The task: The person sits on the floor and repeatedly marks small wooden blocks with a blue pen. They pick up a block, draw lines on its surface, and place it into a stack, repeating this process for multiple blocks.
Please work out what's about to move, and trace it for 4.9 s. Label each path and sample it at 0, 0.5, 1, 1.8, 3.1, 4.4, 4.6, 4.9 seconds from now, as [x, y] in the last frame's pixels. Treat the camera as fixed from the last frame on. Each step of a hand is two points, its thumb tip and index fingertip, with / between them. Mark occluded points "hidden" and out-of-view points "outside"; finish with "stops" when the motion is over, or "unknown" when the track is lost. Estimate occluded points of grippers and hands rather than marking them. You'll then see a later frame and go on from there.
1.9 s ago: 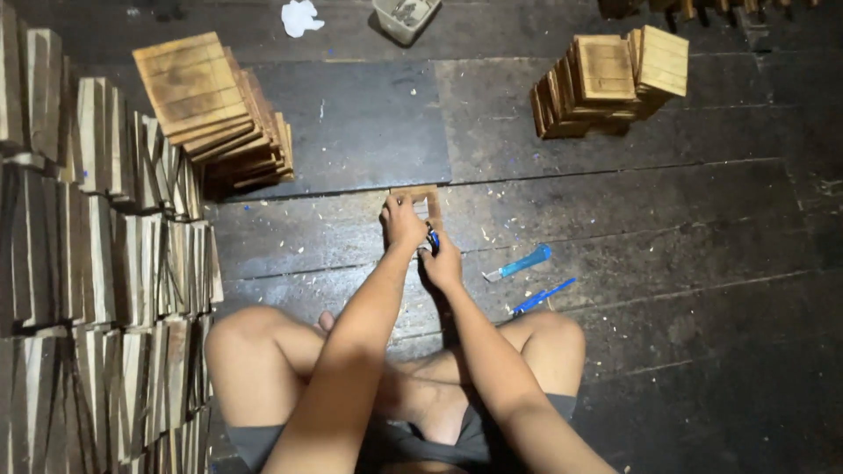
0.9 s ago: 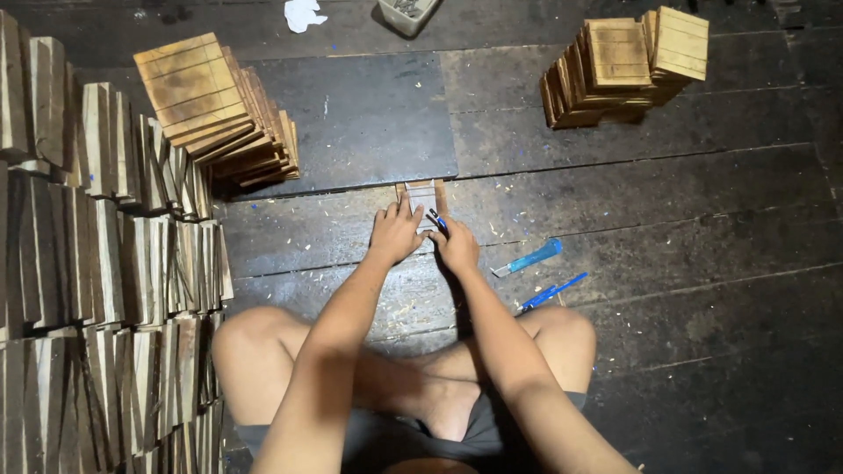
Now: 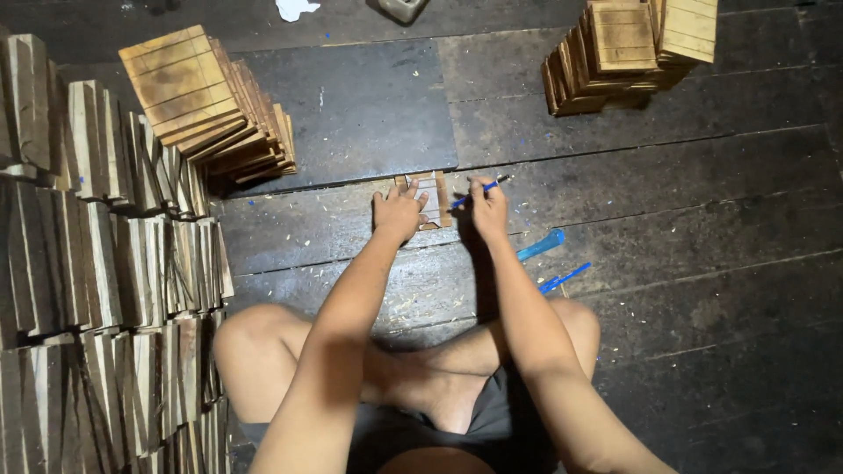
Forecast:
blue pen with dark end: [482, 190] [456, 185] [465, 235] [488, 229] [421, 200] [460, 249] stops
left hand: [426, 218]/[426, 198] [425, 217]/[427, 200] [419, 204]/[423, 204] [430, 210]/[432, 207] [472, 257]/[458, 243] [432, 205]/[399, 190] [433, 210]/[402, 194] [433, 209]/[397, 188]
right hand: [475, 179]/[470, 181] [442, 181]/[445, 178] [454, 230]/[459, 231] [474, 223]/[479, 223] [418, 218]/[422, 215] [446, 239]/[452, 237] stops

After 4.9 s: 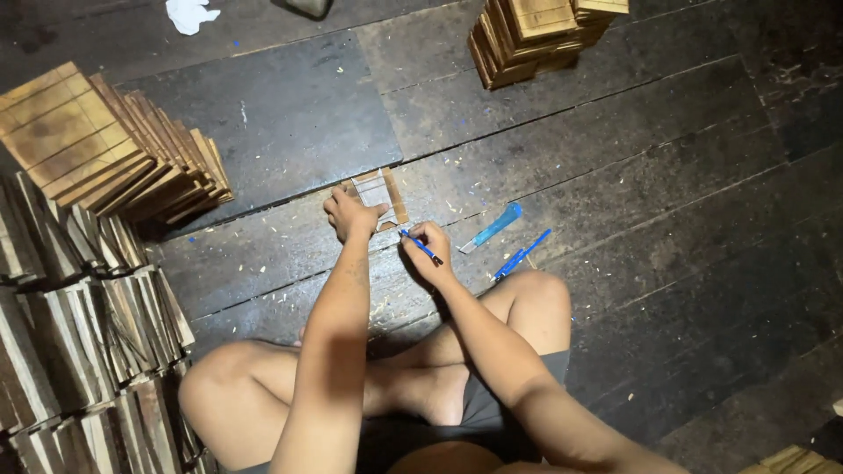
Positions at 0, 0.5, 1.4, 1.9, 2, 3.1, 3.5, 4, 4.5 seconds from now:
blue pen with dark end: [421, 248] [416, 247] [414, 247] [413, 250] [414, 254] [409, 241] [404, 241] [420, 241] [382, 170]
right hand: [403, 238]/[411, 236] [400, 238]/[407, 238] [398, 237]/[404, 237] [400, 241]/[408, 243] [399, 242]/[409, 246] [393, 230]/[403, 238] [391, 231]/[401, 239] [406, 233]/[416, 236] [366, 175]/[369, 175]

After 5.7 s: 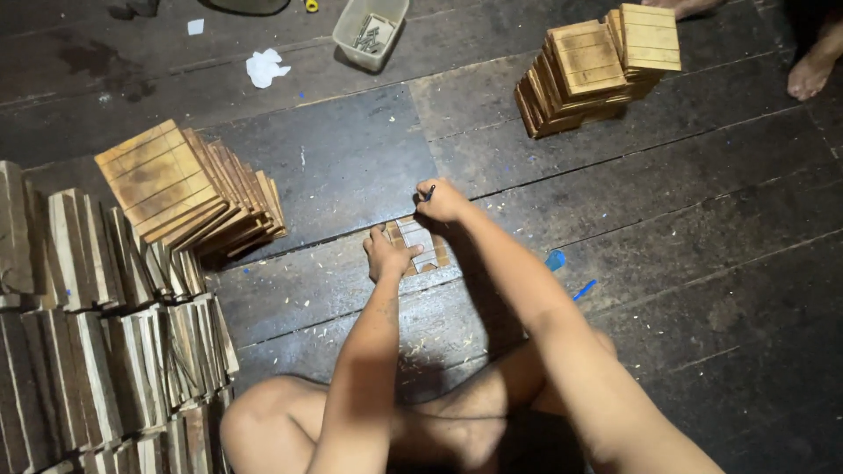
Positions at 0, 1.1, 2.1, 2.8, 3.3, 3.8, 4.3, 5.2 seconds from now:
blue pen with dark end: [427, 196] [409, 201] [425, 198] [415, 199] [417, 193] [413, 198] [421, 192] [421, 195]
right hand: [419, 207]/[423, 204] [400, 212]/[405, 210] [415, 210]/[417, 205] [398, 211]/[406, 208] [416, 206]/[413, 202] [399, 211]/[405, 208] [414, 204]/[415, 201] [400, 210]/[411, 204]

